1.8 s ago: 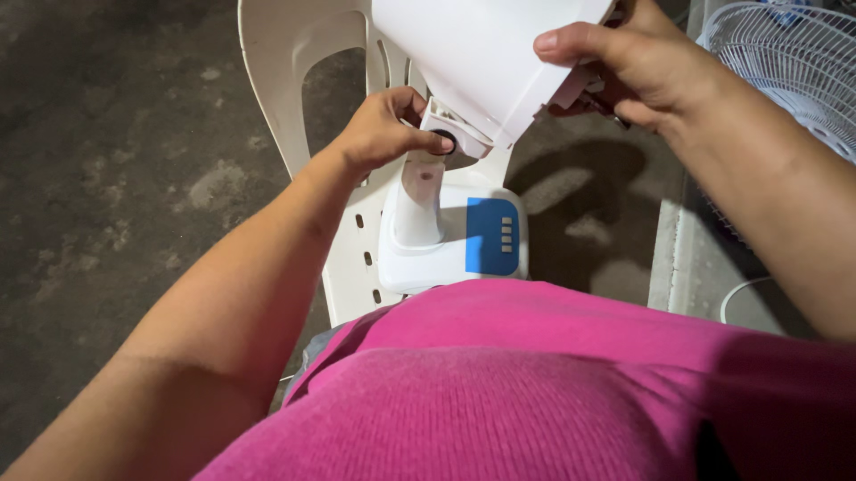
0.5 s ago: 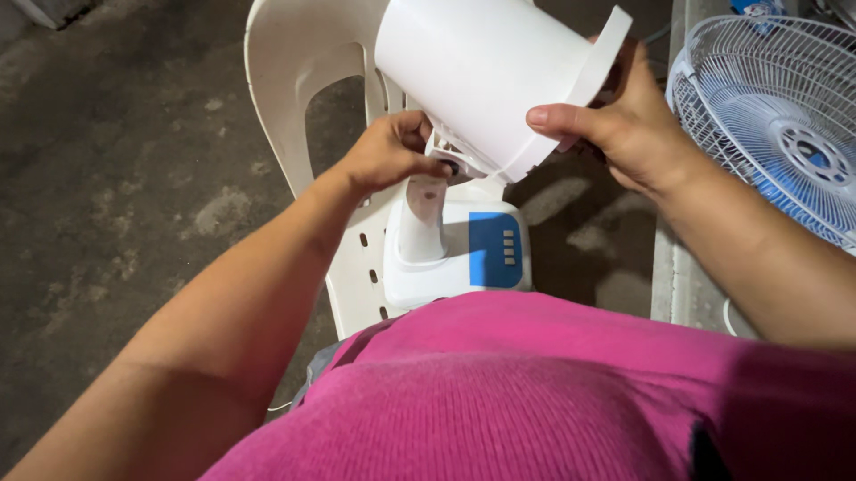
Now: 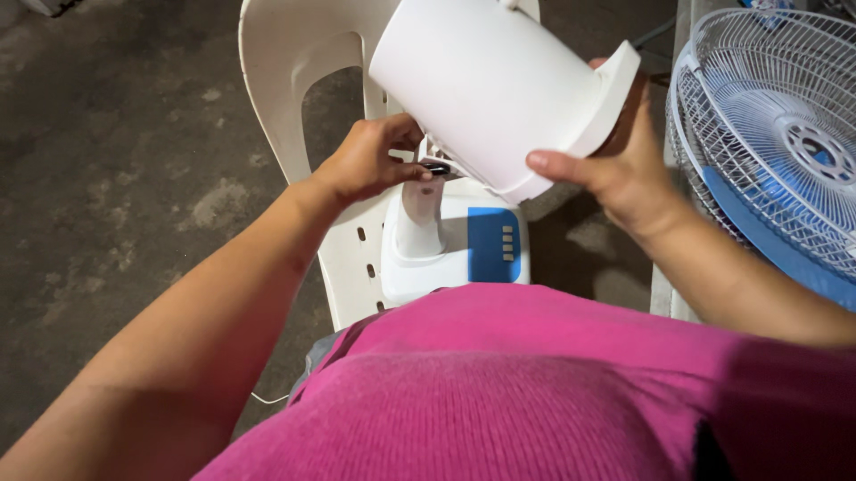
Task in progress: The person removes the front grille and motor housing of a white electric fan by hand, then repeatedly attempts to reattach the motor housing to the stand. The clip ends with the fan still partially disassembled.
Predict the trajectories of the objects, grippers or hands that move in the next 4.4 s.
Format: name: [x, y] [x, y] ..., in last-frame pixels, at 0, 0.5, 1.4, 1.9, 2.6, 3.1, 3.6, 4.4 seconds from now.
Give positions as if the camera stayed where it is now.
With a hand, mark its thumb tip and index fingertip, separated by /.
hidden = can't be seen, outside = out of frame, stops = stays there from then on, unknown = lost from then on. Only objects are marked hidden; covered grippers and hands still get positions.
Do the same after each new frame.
white fan motor housing: [495, 94] [513, 99] [508, 96] [496, 89] [522, 83] [463, 56] [430, 57] [427, 51]
black round pivot knob: [436, 168] [436, 174] [434, 170] [433, 170] [434, 162] [431, 159] [426, 167] [430, 147]
left hand: [427, 177]/[419, 140] [439, 175]/[434, 150] [435, 168]/[422, 146] [435, 171]/[422, 154] [433, 164]/[421, 138] [429, 163]/[421, 141] [426, 167]/[418, 142] [427, 150]/[421, 130]
right hand: [540, 165]/[592, 68] [564, 146]/[554, 102] [555, 155]/[557, 97] [553, 144]/[554, 69] [571, 131]/[557, 110] [527, 83]/outside [479, 58]/outside [479, 18]/[490, 35]

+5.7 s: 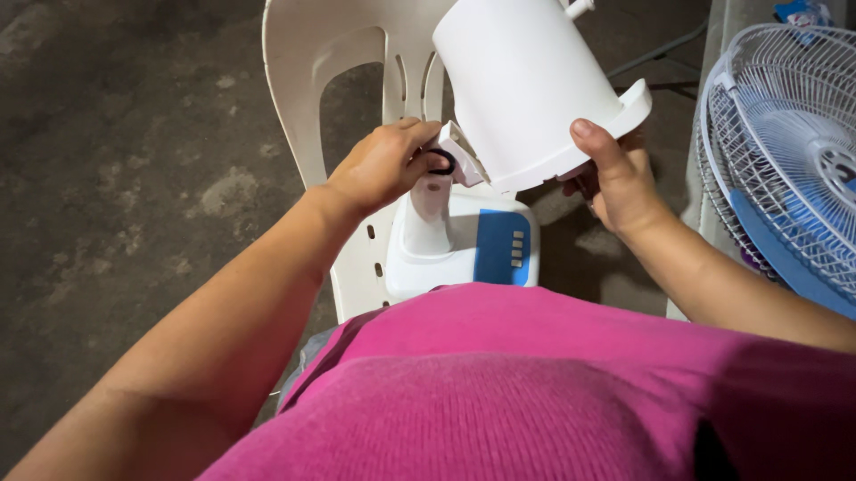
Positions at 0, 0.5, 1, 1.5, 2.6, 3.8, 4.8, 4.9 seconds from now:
white fan motor housing: [530, 91] [528, 104] [521, 116] [530, 98] [537, 94] [525, 114] [532, 85] [532, 87]
black round pivot knob: [440, 162] [426, 158] [418, 166] [436, 158] [443, 150] [442, 167] stops
left hand: [438, 162]/[435, 144] [424, 162]/[424, 135] [419, 171]/[416, 140] [435, 160]/[430, 142] [439, 148]/[435, 134] [434, 174]/[428, 141] [442, 175]/[429, 144] [441, 178]/[428, 149]
right hand: [581, 128]/[567, 122] [560, 176]/[551, 134] [551, 198]/[538, 153] [589, 125]/[566, 125] [599, 111]/[566, 117] [545, 212]/[594, 114] [575, 155]/[566, 108] [574, 151]/[568, 110]

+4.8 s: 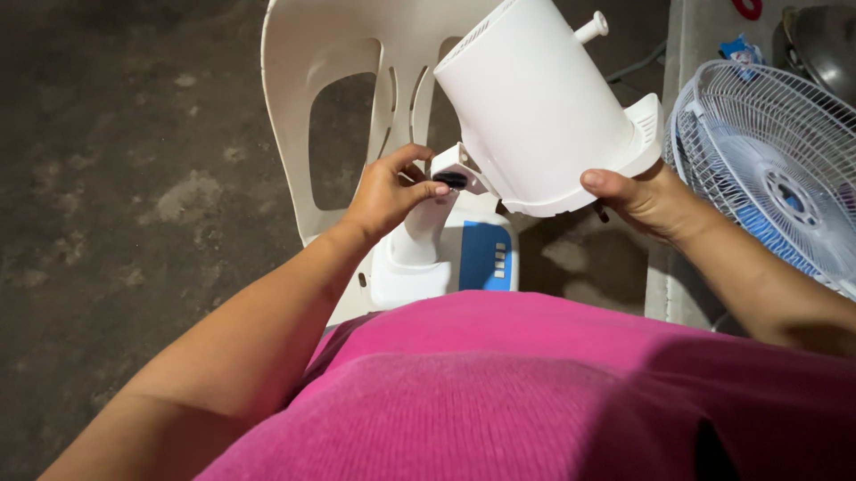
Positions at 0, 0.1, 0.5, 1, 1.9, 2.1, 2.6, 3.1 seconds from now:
white fan motor housing: [542, 110] [540, 110] [546, 119] [553, 117] [545, 114] [546, 109] [548, 91] [561, 123]
black round pivot knob: [449, 180] [448, 181] [448, 180] [453, 176] [450, 173] [452, 173] [461, 152] hidden
left hand: [446, 190]/[432, 159] [444, 193]/[430, 164] [444, 199]/[432, 166] [449, 186]/[419, 164] [439, 176]/[422, 153] [444, 176]/[424, 151] [456, 143]/[436, 142] [429, 170]/[426, 157]
right hand: [585, 177]/[569, 131] [584, 172]/[568, 132] [588, 176]/[568, 142] [593, 197]/[573, 145] [586, 198]/[578, 143] [589, 182]/[578, 131] [608, 113]/[586, 103] [619, 138]/[592, 127]

